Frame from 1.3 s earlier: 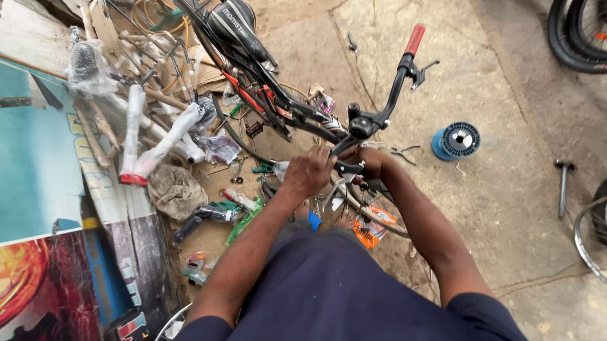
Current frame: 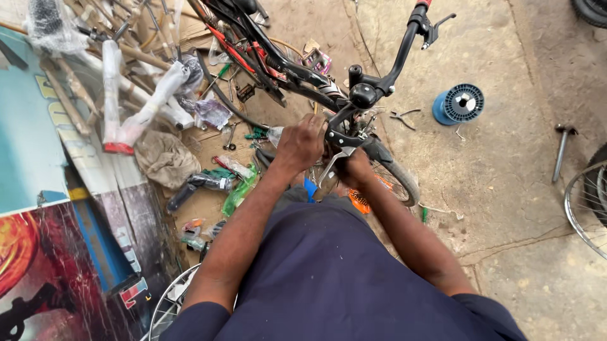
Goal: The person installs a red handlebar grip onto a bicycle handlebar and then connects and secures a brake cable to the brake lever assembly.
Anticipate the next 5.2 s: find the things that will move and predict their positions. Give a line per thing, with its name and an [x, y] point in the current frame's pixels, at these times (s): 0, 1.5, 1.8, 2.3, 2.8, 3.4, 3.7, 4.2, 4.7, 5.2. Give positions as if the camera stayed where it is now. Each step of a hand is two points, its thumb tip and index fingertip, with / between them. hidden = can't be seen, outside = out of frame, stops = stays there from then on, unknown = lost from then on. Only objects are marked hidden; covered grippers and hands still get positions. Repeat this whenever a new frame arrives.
left hand: [322, 128]/[322, 119] [335, 132]/[322, 115] [337, 132]/[321, 117] [330, 133]/[318, 122] [315, 122]/[310, 115] [317, 132]/[312, 129] [316, 130]/[307, 128] [316, 133]/[307, 133] [317, 136]/[307, 135] [328, 141]/[315, 126]
right hand: [336, 142]/[330, 145] [337, 140]/[332, 144] [331, 139]/[322, 130] [325, 150]/[323, 152] [337, 153]/[332, 136] [325, 153]/[319, 154] [322, 155]/[317, 158] [318, 150]/[314, 149] [322, 159]/[321, 160] [341, 139]/[334, 142]

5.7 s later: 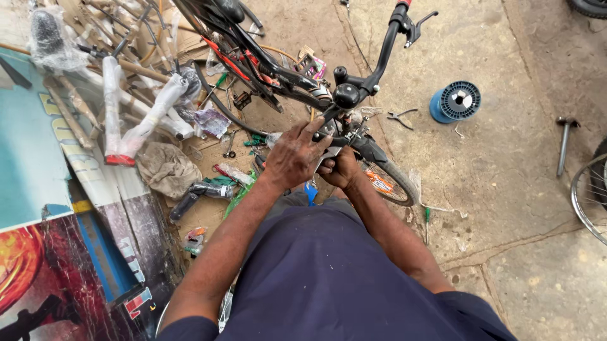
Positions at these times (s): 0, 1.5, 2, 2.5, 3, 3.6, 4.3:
left hand: [320, 153]/[328, 137] [329, 162]/[332, 137] [325, 155]/[335, 126] [342, 151]/[339, 135] [336, 152]/[332, 145] [338, 145]/[326, 118] [334, 149]/[322, 116]
right hand: [332, 138]/[326, 145] [336, 133]/[320, 134] [340, 158]/[335, 160] [325, 166]/[323, 161] [343, 169]/[339, 164] [364, 111]/[361, 106] [323, 166]/[306, 172]

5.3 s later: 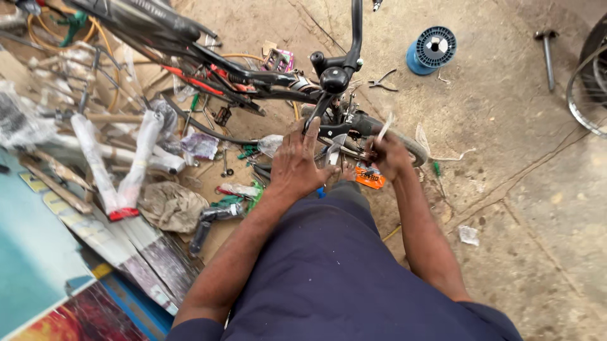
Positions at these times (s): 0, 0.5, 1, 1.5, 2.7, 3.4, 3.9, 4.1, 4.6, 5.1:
small metal spanner: [385, 128] [356, 144] hidden hidden hidden [344, 122] [314, 188] [304, 209] [351, 181] hidden
black and red bicycle: [280, 81] [282, 83] [282, 78] [280, 76] [272, 77] [272, 76] [276, 74] [290, 79] [283, 89] [291, 86]
left hand: [335, 169]/[313, 115] [317, 148]/[307, 117] [314, 138]/[299, 113] [311, 139]/[297, 116] [327, 136]/[302, 129] [326, 141]/[294, 118] [334, 135]/[303, 109] [338, 146]/[312, 132] [327, 153]/[328, 148] [340, 142]/[324, 143]
right hand: [380, 137]/[374, 131] [356, 150]/[349, 137] [331, 150]/[327, 141] [322, 152]/[319, 150] [333, 158]/[327, 160] [355, 87]/[347, 84] [272, 132]/[267, 137] [279, 178]/[280, 183] [356, 194]/[354, 189] [344, 168]/[339, 162]

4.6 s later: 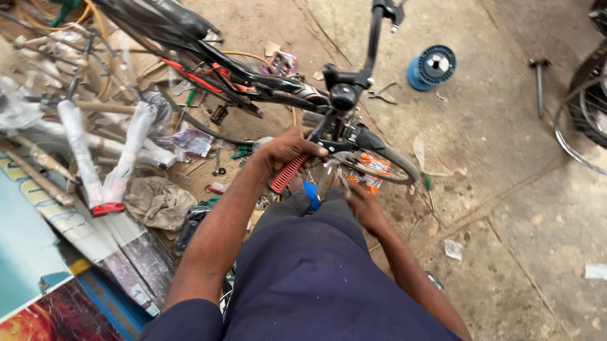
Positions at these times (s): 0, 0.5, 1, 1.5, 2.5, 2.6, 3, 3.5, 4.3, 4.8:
small metal spanner: [343, 182] hidden hidden hidden hidden hidden hidden [364, 170] hidden hidden
left hand: [325, 152]/[326, 147] [338, 142]/[322, 142] [329, 144]/[311, 123] [300, 123]/[295, 117] [311, 126]/[302, 129] [309, 126]/[300, 128] [322, 148]/[300, 124] [306, 166]/[294, 130] [298, 158]/[286, 125] [299, 141]/[282, 123]
right hand: [348, 195]/[346, 190] [340, 168]/[335, 162] [343, 160]/[338, 158] [333, 150]/[328, 148] [329, 156]/[327, 161] [337, 146]/[330, 149] [342, 150]/[341, 153] [362, 165]/[358, 166] [345, 140]/[334, 133] [335, 146]/[333, 154]

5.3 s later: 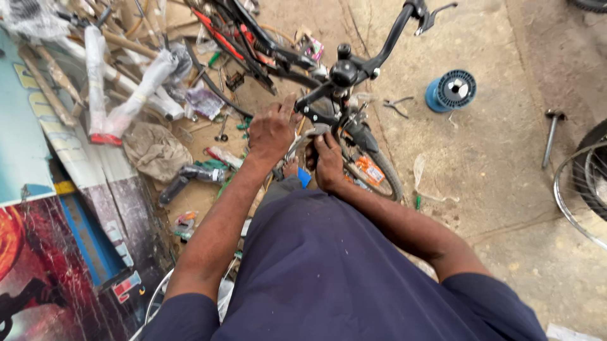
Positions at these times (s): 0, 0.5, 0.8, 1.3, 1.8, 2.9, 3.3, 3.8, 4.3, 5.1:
left hand: [300, 115]/[291, 92] [298, 137]/[289, 101] [307, 148]/[288, 102] [291, 110]/[290, 105] [283, 103]/[287, 102] [305, 121]/[290, 115] [320, 116]/[302, 119] [318, 120]/[294, 119] [313, 116]/[306, 113] [308, 110]/[298, 105]
right hand: [318, 136]/[311, 135] [358, 160]/[352, 161] [350, 162]/[342, 164] [331, 132]/[328, 135] [314, 132]/[310, 134] [322, 146]/[314, 128] [302, 143]/[297, 138] [316, 146]/[312, 151] [299, 146]/[293, 143] [327, 136]/[323, 127]

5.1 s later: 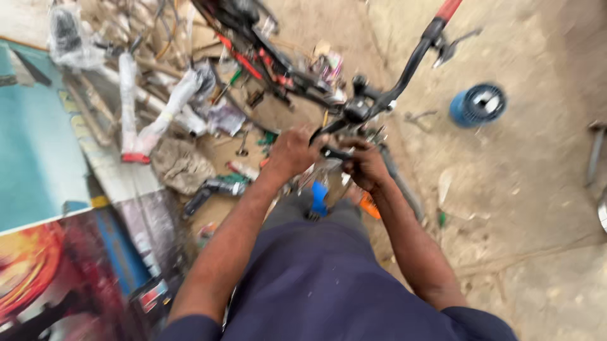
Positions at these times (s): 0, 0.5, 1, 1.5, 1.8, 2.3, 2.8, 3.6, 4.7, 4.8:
small metal spanner: hidden [355, 136] [337, 131] [318, 126] [333, 152] [351, 183] hidden hidden hidden hidden
black and red bicycle: [311, 83] [326, 74] [324, 83] [326, 88] [329, 85] [322, 98] [315, 107] stops
left hand: [324, 133]/[313, 127] [338, 136]/[332, 120] [340, 142]/[334, 125] [340, 146]/[334, 129] [340, 146]/[333, 123] [325, 147]/[324, 151] [322, 153]/[316, 159] [324, 159]/[308, 157] stops
right hand: [348, 152]/[343, 143] [383, 108]/[375, 107] [372, 96]/[344, 80] [325, 98]/[312, 94] [288, 135]/[279, 133] [347, 189]/[338, 195] [313, 200]/[311, 197] [299, 188]/[300, 177] [298, 179]/[302, 167] [299, 179]/[300, 170]

